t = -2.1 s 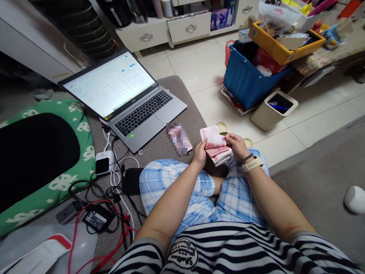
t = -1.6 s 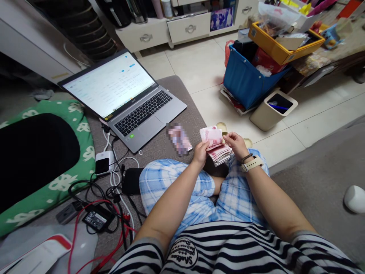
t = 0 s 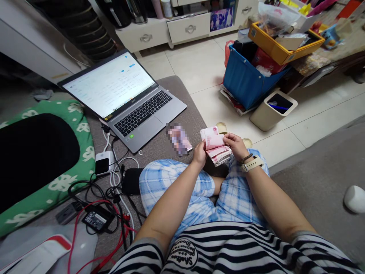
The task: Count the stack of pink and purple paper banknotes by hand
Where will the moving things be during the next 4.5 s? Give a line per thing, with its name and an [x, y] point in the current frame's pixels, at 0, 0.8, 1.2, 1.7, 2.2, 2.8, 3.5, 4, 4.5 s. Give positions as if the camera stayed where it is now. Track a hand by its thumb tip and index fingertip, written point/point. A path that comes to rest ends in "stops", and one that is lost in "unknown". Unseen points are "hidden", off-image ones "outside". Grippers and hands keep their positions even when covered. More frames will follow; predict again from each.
stack of pink banknotes: [216, 146] [217, 147] [218, 148] [220, 149] [219, 150] [218, 151] [215, 151] [211, 154] [205, 150]
right hand: [222, 138]/[224, 141] [222, 137]/[224, 141] [221, 138]/[223, 139] [221, 137]/[224, 140] [221, 138]/[224, 141] [220, 137]/[222, 140] [221, 137]/[222, 141] [212, 150]/[215, 144] [205, 153]/[203, 149]

